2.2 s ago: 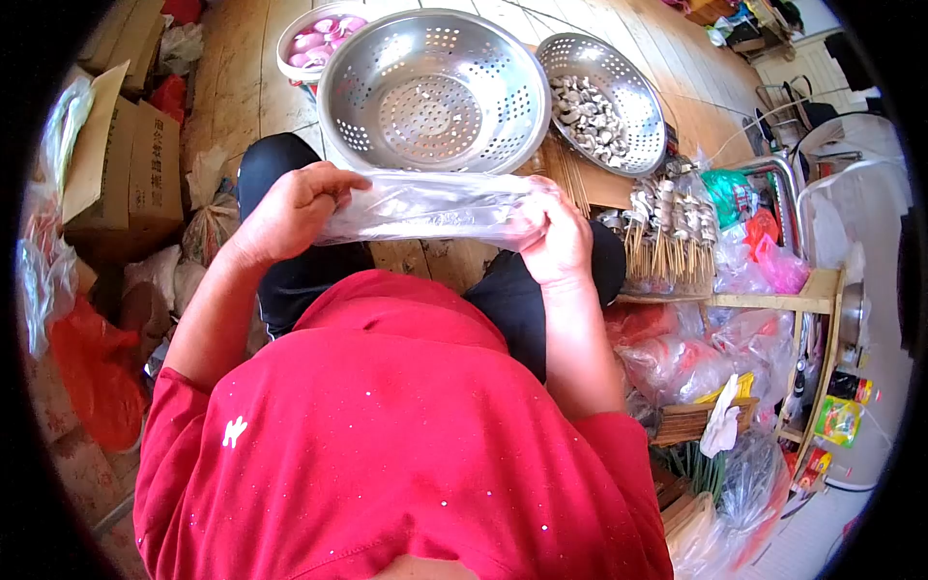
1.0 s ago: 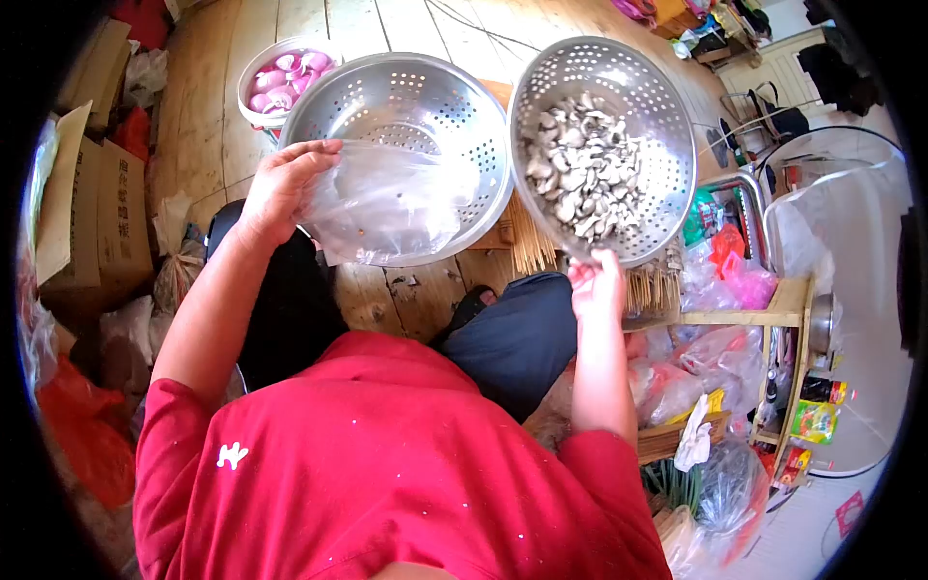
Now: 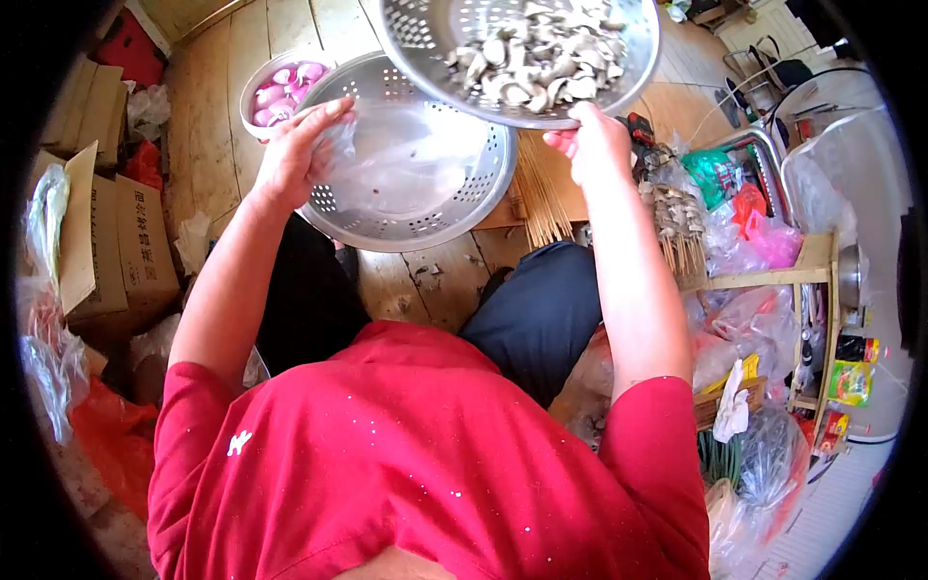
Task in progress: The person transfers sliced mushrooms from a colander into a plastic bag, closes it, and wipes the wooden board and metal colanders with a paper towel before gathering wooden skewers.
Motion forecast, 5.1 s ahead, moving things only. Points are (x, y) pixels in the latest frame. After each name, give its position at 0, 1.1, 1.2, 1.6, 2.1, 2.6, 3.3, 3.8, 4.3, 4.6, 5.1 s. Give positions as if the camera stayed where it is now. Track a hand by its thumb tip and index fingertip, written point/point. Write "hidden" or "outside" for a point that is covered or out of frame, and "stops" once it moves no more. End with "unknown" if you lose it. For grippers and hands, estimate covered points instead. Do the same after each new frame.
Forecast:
clear plastic bag: (399, 157) (410, 168) (409, 165) (395, 180) (383, 190) (390, 196) (411, 178) (412, 186) (406, 183) (400, 175) (414, 168)
smaller steel colander: (518, 32) (405, 36) (400, 35) (383, 47) (373, 69) (364, 70) (377, 77) (401, 76) (408, 73) (405, 68) (411, 63)
sliced mushrooms: (539, 58) (431, 53) (427, 50) (408, 66) (397, 80) (391, 80) (397, 82) (415, 89) (421, 87) (422, 79) (429, 72)
left hand: (334, 105)/(348, 106) (347, 124)/(345, 125) (351, 121)/(349, 121) (350, 127)/(351, 134) (340, 134)/(342, 139) (325, 134)/(326, 138) (337, 126)/(333, 132) (348, 134)/(346, 138) (345, 121)/(340, 121) (328, 106)/(324, 111) (341, 114)/(343, 117)
right hand: (574, 105)/(564, 106) (510, 104)/(510, 100) (514, 102)/(516, 98) (477, 69)/(484, 53) (487, 132)/(490, 122) (452, 162)/(454, 164) (521, 94)/(509, 99) (503, 111)/(507, 123) (499, 124)/(505, 134) (492, 126)/(497, 134) (501, 122)/(505, 124)

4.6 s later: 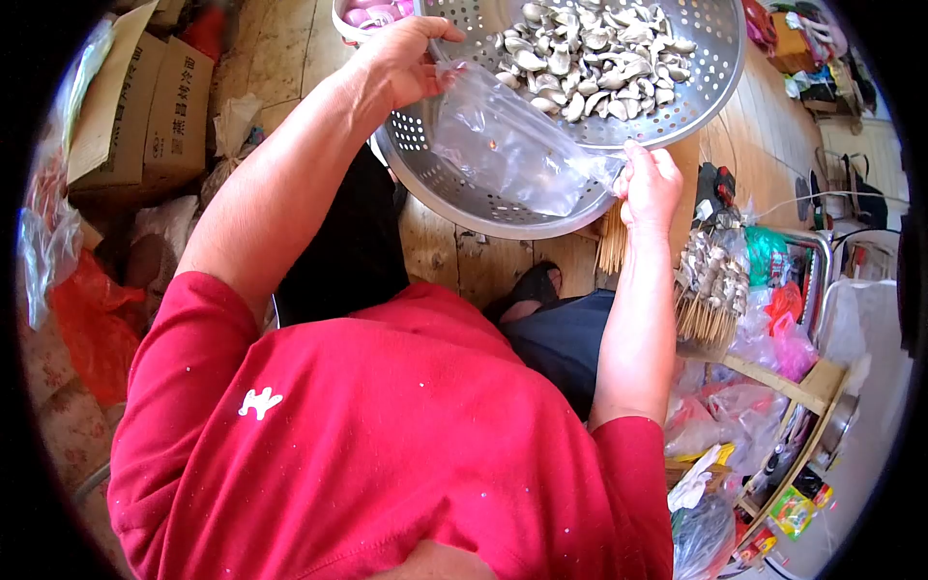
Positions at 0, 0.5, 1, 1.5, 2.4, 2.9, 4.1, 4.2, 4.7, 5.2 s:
clear plastic bag: (513, 148) (532, 147) (542, 148) (543, 138) (546, 134) (546, 133) (552, 148) stops
smaller steel colander: (580, 38) (590, 36) (604, 34) (613, 27) (618, 31) (617, 26) (631, 34) (634, 31) stops
sliced mushrooms: (594, 61) (607, 59) (581, 68) (584, 69) (571, 59) (570, 60) (567, 82) (565, 77) (553, 94) (546, 131)
left hand: (461, 34)/(451, 38) (474, 51)/(470, 54) (479, 41)/(476, 46) (481, 41)/(487, 46) (479, 24)/(479, 29) (492, 25)/(489, 33) (497, 47)/(496, 37) (495, 40)/(490, 28) (500, 44)/(499, 35) (501, 43)/(499, 41)
right hand: (630, 141)/(631, 153) (641, 142)/(641, 145) (648, 140)/(651, 144) (652, 134)/(654, 133) (643, 129)/(647, 129) (647, 130)/(650, 137) (651, 137)/(655, 137) (655, 138)/(659, 143) (653, 142)/(658, 148) (663, 139)/(665, 143)

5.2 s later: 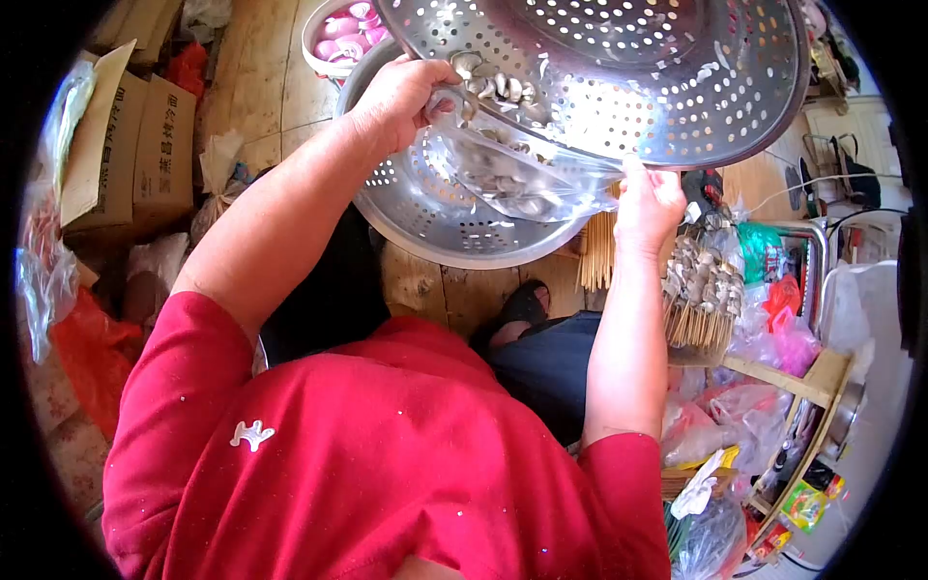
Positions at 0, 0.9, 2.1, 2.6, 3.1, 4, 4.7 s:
clear plastic bag: (519, 174) (514, 173) (500, 182) (478, 172) (484, 169) (471, 173) (456, 198)
smaller steel colander: (597, 41) (599, 43) (657, 87) (751, 127) (685, 121) (665, 135) (665, 135)
sliced mushrooms: (508, 157) (510, 162) (504, 175) (480, 171) (482, 167) (476, 171) (460, 194)
left hand: (455, 71)/(453, 68) (465, 91)/(459, 85) (469, 148)/(467, 114) (428, 122)/(432, 108) (444, 126)/(442, 106) (410, 135)/(432, 120) (353, 155)/(341, 150)
right hand: (632, 152)/(635, 155) (636, 160)/(640, 158) (658, 185)/(640, 177) (737, 232)/(756, 229) (715, 210)/(745, 200) (658, 183)/(639, 197) (572, 213)/(561, 199)

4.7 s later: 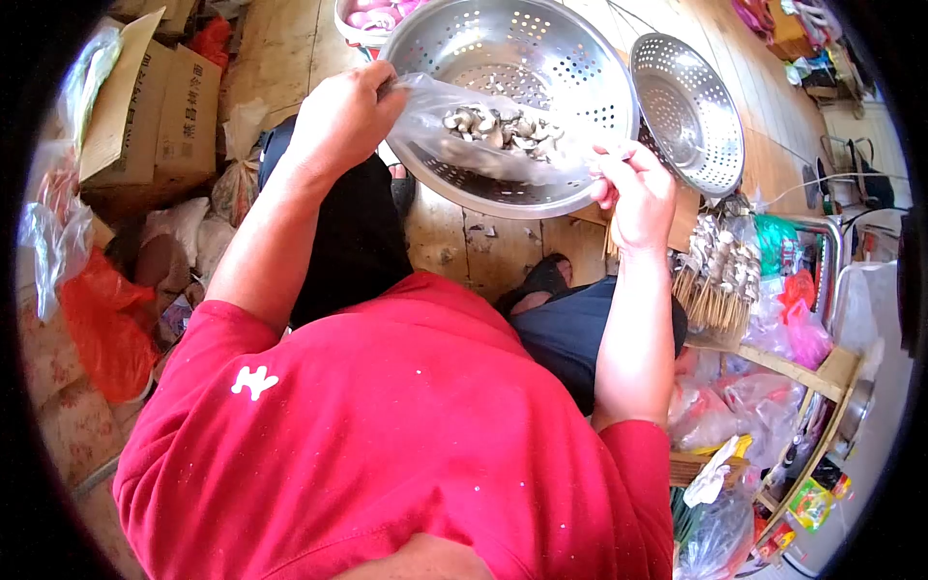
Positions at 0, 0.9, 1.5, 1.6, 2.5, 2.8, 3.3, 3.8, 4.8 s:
clear plastic bag: (497, 138) (483, 383) (307, 394) (331, 341) (310, 366) (330, 362) (342, 309) (349, 314) (321, 313)
sliced mushrooms: (502, 135) (475, 389) hidden hidden hidden hidden (348, 309) hidden hidden
left hand: (399, 94)/(385, 91) (499, 314)/(522, 288) (255, 304)/(274, 300) (261, 307)/(265, 298) (237, 322)/(231, 321) (200, 295)/(215, 267) (192, 277)/(221, 275) (222, 240)/(238, 274) (266, 255)/(289, 223)
right hand: (607, 159)/(596, 147) (507, 369)/(521, 333) (313, 381)/(323, 376) (321, 390)/(327, 384) (267, 354)/(264, 326) (272, 387)/(271, 338) (312, 263)/(319, 243) (314, 306)/(317, 289) (317, 281)/(309, 298)

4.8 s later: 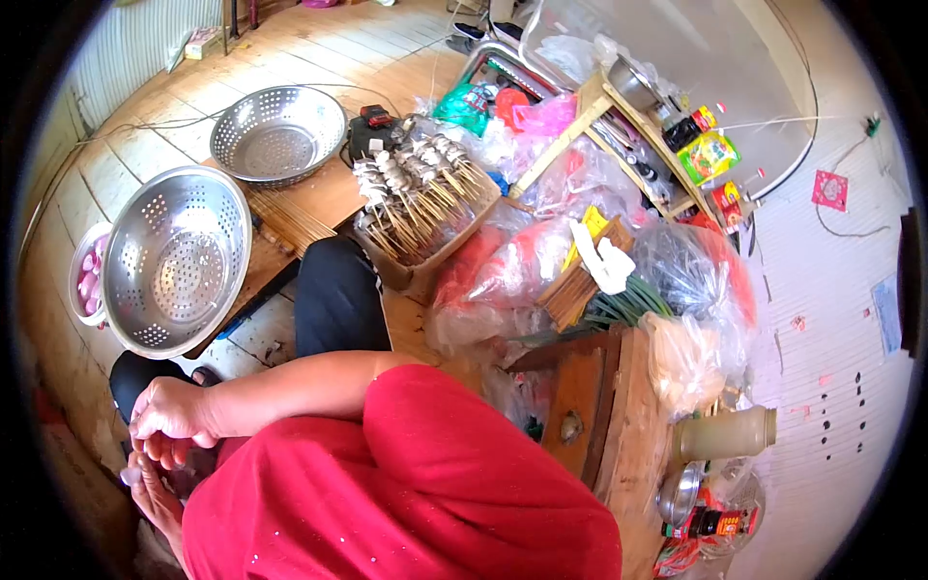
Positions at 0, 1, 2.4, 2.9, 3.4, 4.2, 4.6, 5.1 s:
clear plastic bag: (177, 464) (184, 463) (179, 431) (126, 442) (201, 346) (296, 296) (435, 244) (455, 254)
sliced mushrooms: hidden hidden (175, 431) (125, 441) (202, 341) (297, 299) (435, 244) (454, 254)
left hand: (139, 463)/(135, 439) (145, 443)/(136, 439) (146, 485)/(136, 476) (120, 485)/(115, 478) (188, 376)/(186, 370) (217, 346)/(210, 326) (224, 411)/(222, 400) (233, 406)/(231, 398)
right hand: (139, 432)/(145, 445) (150, 431)/(152, 438) (139, 412)/(131, 410) (164, 453)/(140, 404) (224, 377)/(223, 309) (332, 252)/(333, 246) (455, 224)/(455, 221) (473, 248)/(477, 246)

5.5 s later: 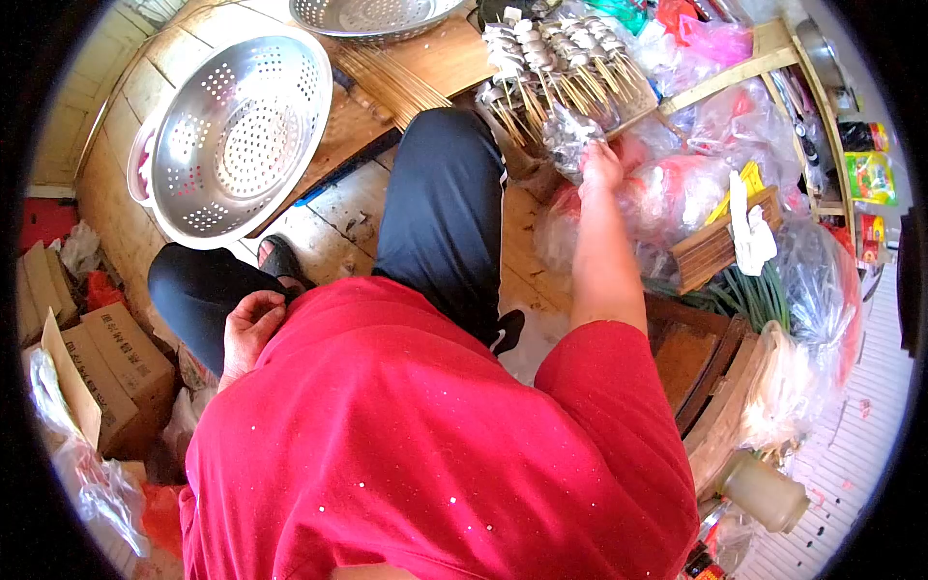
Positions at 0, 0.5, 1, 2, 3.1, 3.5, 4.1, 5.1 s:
large steel colander: (239, 136) (239, 136) (237, 136) (202, 185) (120, 169) (123, 160) (183, 132) (171, 141)
bunch of bare wooden skewers: (392, 84) (392, 84) (392, 84) (392, 84) (369, 73) (365, 72) (383, 75) (134, 227)
left hand: (280, 309)/(279, 300) (282, 311)/(282, 301) (225, 220)/(249, 224) (130, 292)/(94, 264) (123, 257)/(126, 254) (125, 247)/(128, 244) (182, 210)/(189, 207) (142, 200)/(150, 219)
right hand: (587, 141)/(589, 141) (566, 157)/(579, 143) (540, 164)/(545, 152) (446, 151)/(441, 136) (407, 116)/(416, 70) (407, 105)/(413, 92) (409, 143)/(401, 135) (331, 66)/(341, 24)

